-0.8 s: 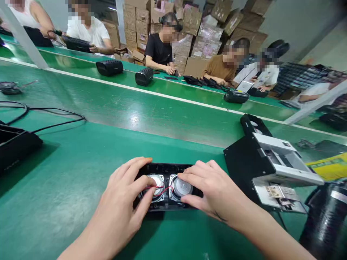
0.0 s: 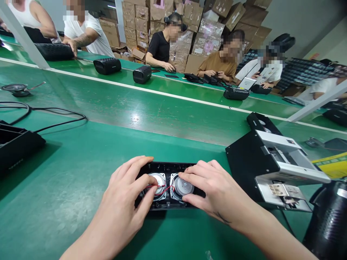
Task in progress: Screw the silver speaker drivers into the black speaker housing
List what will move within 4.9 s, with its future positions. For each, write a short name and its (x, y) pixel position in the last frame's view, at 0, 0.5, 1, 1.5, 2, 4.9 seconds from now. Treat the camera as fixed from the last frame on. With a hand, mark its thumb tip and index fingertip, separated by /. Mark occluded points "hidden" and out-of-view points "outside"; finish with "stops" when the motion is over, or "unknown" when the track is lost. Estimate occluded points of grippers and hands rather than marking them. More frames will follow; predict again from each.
black speaker housing with silver drivers: (168, 186) (168, 186) (166, 185) (160, 182) (156, 178) hidden
right hand: (183, 197)/(179, 179) (183, 197)/(178, 179) (179, 195)/(176, 174) outside outside/(338, 207) unknown

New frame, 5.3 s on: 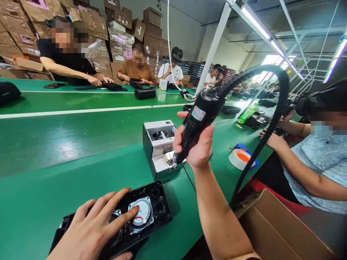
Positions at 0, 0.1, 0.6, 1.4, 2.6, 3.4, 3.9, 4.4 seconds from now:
black speaker housing with silver drivers: (116, 222) (117, 223) (122, 225) (121, 225) (118, 222) (115, 226) (122, 224) (126, 225)
black electric screwdriver: (196, 124) (200, 129) hidden (167, 148) (151, 152) (202, 121) (194, 130) hidden
left hand: (122, 241)/(138, 209) (123, 241)/(138, 209) (125, 242)/(140, 210) (128, 242)/(140, 210) (121, 239)/(138, 212) (111, 248)/(135, 221) (112, 248)/(138, 220) (110, 257)/(140, 222)
right hand: (214, 122)/(180, 115) (220, 124)/(183, 115) (253, 103)/(178, 117) (176, 139)/(149, 151) (158, 158)/(140, 170) (231, 114)/(190, 115) (226, 123)/(186, 117) (202, 104)/(164, 105)

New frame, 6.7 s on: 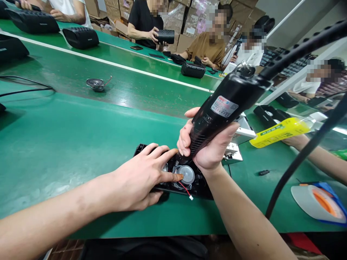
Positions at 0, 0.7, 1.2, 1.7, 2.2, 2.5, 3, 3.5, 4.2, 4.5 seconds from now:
black speaker housing with silver drivers: (172, 174) (171, 176) (184, 178) (181, 180) (182, 179) (181, 180) (183, 181) stops
black electric screwdriver: (217, 116) outside outside outside (289, 102) (264, 106) (252, 108) (244, 111) (237, 118) (231, 121)
left hand: (160, 194)/(185, 178) (159, 190)/(183, 184) (165, 191)/(193, 178) (158, 192)/(176, 175) (162, 187)/(177, 177) stops

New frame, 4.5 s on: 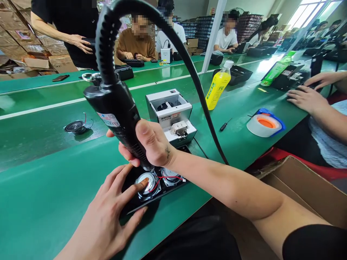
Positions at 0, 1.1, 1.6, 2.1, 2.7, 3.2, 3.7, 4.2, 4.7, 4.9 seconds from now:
black speaker housing with silver drivers: (157, 183) (163, 179) (165, 178) (160, 182) (160, 180) (162, 179) (159, 181) stops
black electric screwdriver: (120, 123) hidden (208, 84) (200, 64) (207, 66) (93, 78) (85, 117) (90, 125) (91, 136) (90, 138)
left hand: (140, 203)/(148, 184) (150, 194)/(136, 177) (144, 193)/(137, 178) (140, 189)/(134, 177) (142, 192)/(130, 180) (151, 193)/(129, 179) (151, 193)/(128, 184) (151, 194)/(128, 184) (150, 192)/(128, 178) (150, 191)/(128, 178)

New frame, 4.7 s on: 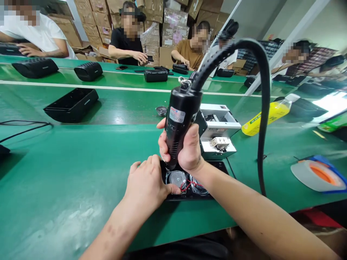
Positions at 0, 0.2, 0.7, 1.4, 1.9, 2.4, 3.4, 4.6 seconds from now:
black speaker housing with silver drivers: (185, 181) (185, 181) (184, 185) (173, 178) (166, 174) (170, 174) (172, 174) (173, 176)
black electric screwdriver: (179, 124) (178, 126) (190, 120) (344, 93) (287, 103) (322, 95) (306, 100) (279, 137)
right hand: (198, 120)/(159, 129) (197, 122)/(157, 131) (216, 106)/(172, 108) outside/(309, 82) (324, 98)/(263, 94) outside/(285, 89) outside/(268, 98) (334, 134)/(249, 124)

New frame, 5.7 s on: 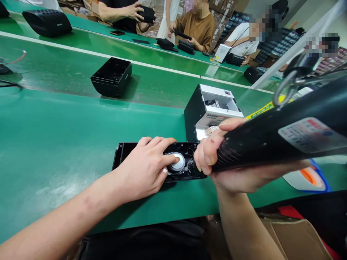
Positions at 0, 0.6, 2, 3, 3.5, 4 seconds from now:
black electric screwdriver: (277, 137) (285, 142) outside (237, 126) (225, 128) (232, 147)
left hand: (163, 166)/(175, 165) (161, 167)/(176, 165) (152, 178)/(171, 160) (160, 184)/(171, 162) stops

